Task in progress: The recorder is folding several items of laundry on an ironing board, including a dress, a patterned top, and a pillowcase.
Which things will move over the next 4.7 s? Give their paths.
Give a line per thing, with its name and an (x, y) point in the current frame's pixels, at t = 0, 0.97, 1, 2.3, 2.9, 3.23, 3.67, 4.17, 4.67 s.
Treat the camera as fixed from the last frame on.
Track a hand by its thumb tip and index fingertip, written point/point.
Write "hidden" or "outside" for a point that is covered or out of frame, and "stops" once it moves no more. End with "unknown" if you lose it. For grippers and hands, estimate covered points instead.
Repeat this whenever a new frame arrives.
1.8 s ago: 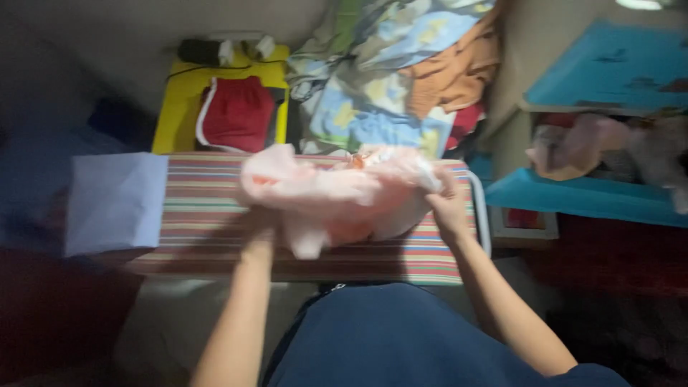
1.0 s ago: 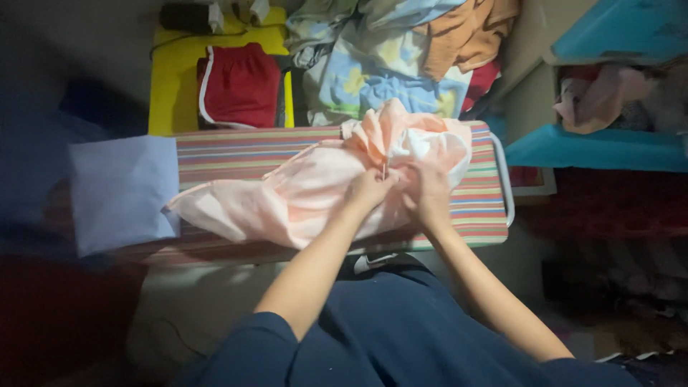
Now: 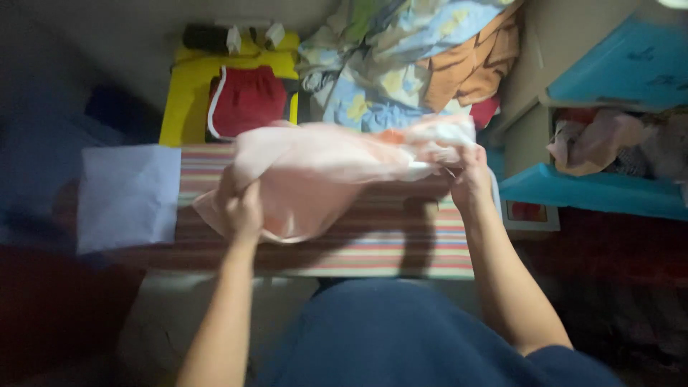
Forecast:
peach and white dress: (333, 167) (404, 212) (403, 211) (312, 180) (333, 182) (332, 193) (335, 187) (359, 132) (357, 178)
left hand: (257, 178)/(261, 174) (395, 209)/(398, 201) (390, 194)/(388, 186) (237, 231)/(240, 229) (241, 235)/(246, 231) (246, 223)/(257, 215) (218, 211)/(232, 197) (171, 137)/(192, 124) (234, 243)/(239, 254)
right hand: (454, 151)/(452, 152) (426, 224)/(425, 204) (429, 228)/(427, 209) (340, 221)/(334, 184) (471, 165)/(487, 151) (428, 215)/(415, 224) (434, 183)/(424, 179) (554, 110)/(547, 88) (501, 213)/(492, 210)

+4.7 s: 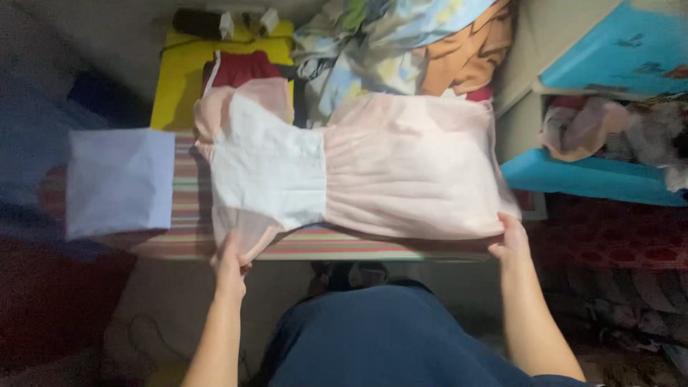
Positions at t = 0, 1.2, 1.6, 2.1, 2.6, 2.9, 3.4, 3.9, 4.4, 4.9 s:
peach and white dress: (355, 172) (346, 164) (353, 166) (360, 176) (346, 182) (332, 183) (337, 188) (339, 183) (346, 168) (342, 186)
left hand: (227, 235)/(232, 246) (232, 220)/(210, 214) (227, 192)/(212, 179) (221, 238)/(219, 232) (250, 230)/(231, 231) (207, 241)/(203, 233) (210, 255)/(190, 257) (214, 248)/(218, 247) (211, 185)/(202, 189) (218, 203)/(191, 191)
right hand: (500, 211)/(491, 208) (404, 205)/(412, 185) (444, 204)/(440, 195) (453, 222)/(449, 213) (433, 190)/(426, 167) (494, 197)/(493, 185) (456, 202)/(453, 180) (452, 198)/(439, 189) (490, 211)/(482, 200) (449, 241)/(451, 205)

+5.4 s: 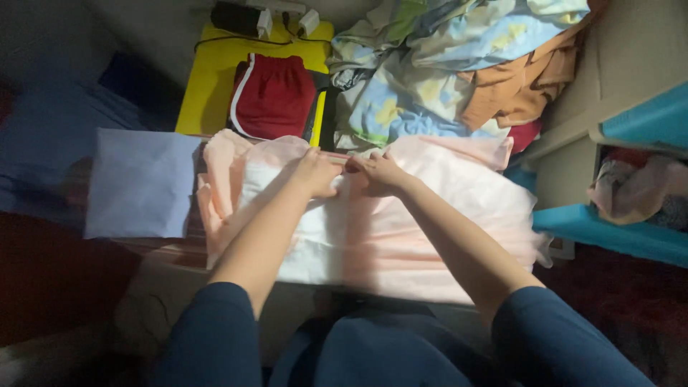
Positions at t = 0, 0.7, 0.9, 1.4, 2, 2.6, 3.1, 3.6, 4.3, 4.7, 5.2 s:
peach and white dress: (371, 215) (376, 217) (376, 217) (384, 238) (387, 236) (374, 235) (379, 242) (356, 244) (365, 232) (358, 239) (356, 236)
left hand: (334, 187)/(338, 165) (250, 165)/(254, 159) (244, 195)/(247, 195) (270, 201)/(275, 192) (278, 246)/(283, 225) (326, 220)/(328, 193) (351, 207)/(344, 198) (338, 227)/(332, 209) (373, 246)/(373, 209) (449, 260)/(475, 224) (425, 248)/(452, 234)
right hand: (362, 175)/(351, 160) (506, 191)/(502, 180) (519, 211)/(517, 200) (536, 236)/(530, 227) (595, 283)/(593, 282) (459, 261)/(460, 240) (473, 260)/(474, 233) (479, 225)/(481, 206) (524, 286)/(536, 278) (514, 279)/(529, 266) (568, 241)/(570, 227)

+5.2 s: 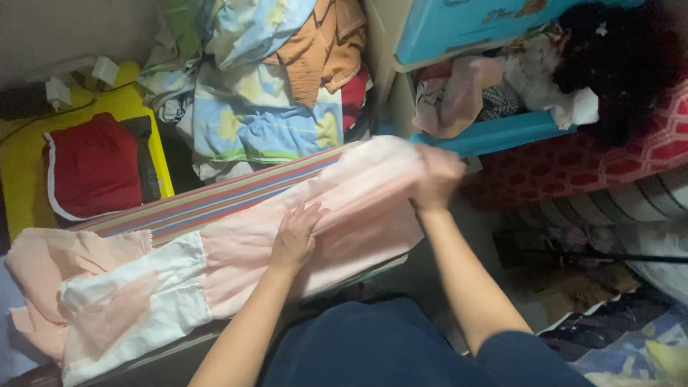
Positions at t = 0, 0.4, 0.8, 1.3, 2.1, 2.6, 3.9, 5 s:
peach and white dress: (231, 263) (227, 263) (224, 266) (226, 267) (219, 274) (200, 282) (242, 238) (247, 233)
left hand: (310, 234)/(325, 209) (351, 238)/(361, 222) (335, 202)/(331, 204) (340, 236)/(332, 209) (273, 222)/(286, 223) (172, 286)/(143, 280) (169, 240)/(168, 223) (197, 286)/(193, 301)
right hand: (416, 165)/(412, 152) (437, 223)/(432, 212) (421, 195)/(424, 199) (404, 185)/(401, 171) (374, 194)/(367, 191) (272, 235)/(274, 236) (326, 226)/(320, 198) (330, 229)/(324, 201)

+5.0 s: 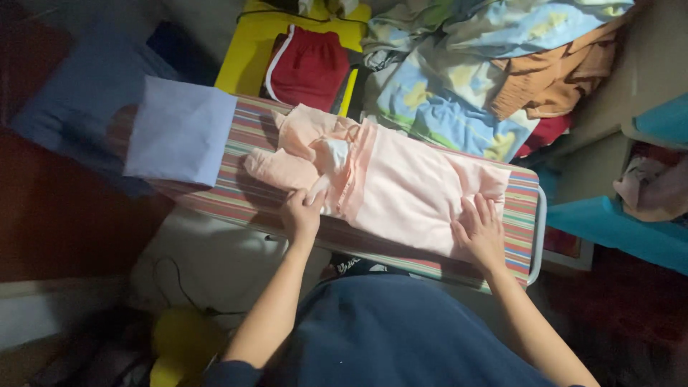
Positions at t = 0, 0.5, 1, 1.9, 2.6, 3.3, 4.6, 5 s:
peach and white dress: (387, 183) (376, 184) (386, 193) (372, 182) (365, 189) (380, 196) (386, 180) (385, 187)
left hand: (323, 196)/(310, 205) (323, 179)/(315, 168) (322, 169)/(321, 161) (394, 206)/(394, 171) (361, 172)/(331, 155) (383, 186)/(376, 165) (411, 182)/(410, 160) (344, 139)/(390, 157)
right hand: (452, 227)/(464, 201) (410, 204)/(418, 187) (338, 183)/(342, 167) (472, 215)/(494, 200) (476, 185)/(481, 174) (479, 197)/(479, 186) (419, 187)/(419, 177) (379, 216)/(389, 206)

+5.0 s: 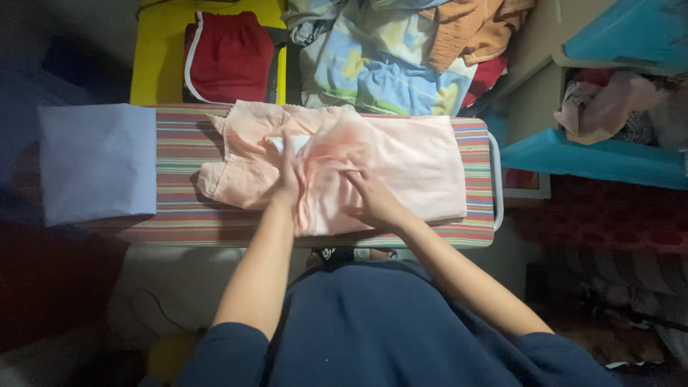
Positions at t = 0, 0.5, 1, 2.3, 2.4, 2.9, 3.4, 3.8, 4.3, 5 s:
peach and white dress: (344, 170) (339, 170) (342, 171) (350, 163) (355, 166) (359, 165) (318, 159) (316, 161) (314, 163) (300, 156)
left hand: (289, 131)/(341, 138) (293, 159)/(273, 137) (346, 176)/(337, 147) (400, 173)/(395, 143) (388, 181)/(392, 154) (357, 168)/(348, 138) (316, 135)/(314, 139) (335, 186)/(317, 141) (311, 151)/(290, 156) (263, 146)/(268, 150)
right hand: (346, 200)/(353, 187) (442, 183)/(449, 173) (439, 168)/(436, 167) (413, 173)/(421, 157) (412, 181)/(419, 155) (448, 181)/(458, 170) (387, 168)/(381, 153) (384, 162)/(374, 166) (336, 149)/(328, 130) (319, 123)/(312, 124)

